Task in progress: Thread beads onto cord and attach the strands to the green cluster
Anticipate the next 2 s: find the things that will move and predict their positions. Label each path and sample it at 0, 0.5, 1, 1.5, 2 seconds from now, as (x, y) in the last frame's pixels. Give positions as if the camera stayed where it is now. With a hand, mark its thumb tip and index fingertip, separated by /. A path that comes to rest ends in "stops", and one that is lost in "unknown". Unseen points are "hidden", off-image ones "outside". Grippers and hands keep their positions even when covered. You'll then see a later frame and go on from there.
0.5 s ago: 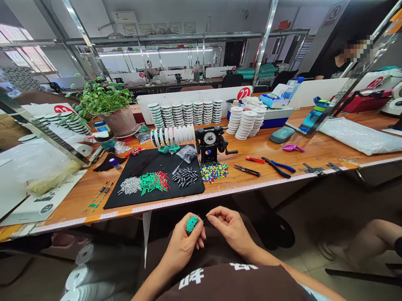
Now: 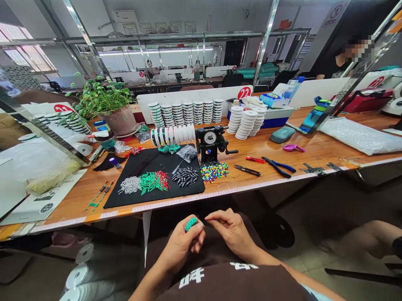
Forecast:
green bead cluster: (191, 223) (195, 224) (189, 224) (167, 223) (186, 217)
left hand: (206, 222)/(200, 233) (209, 223)/(204, 235) (207, 223)/(203, 231) (190, 219)/(187, 225) (196, 214)/(193, 226)
right hand: (209, 219)/(204, 221) (207, 221)/(206, 226) (208, 227)/(203, 226) (220, 220)/(213, 215) (209, 212)/(208, 217)

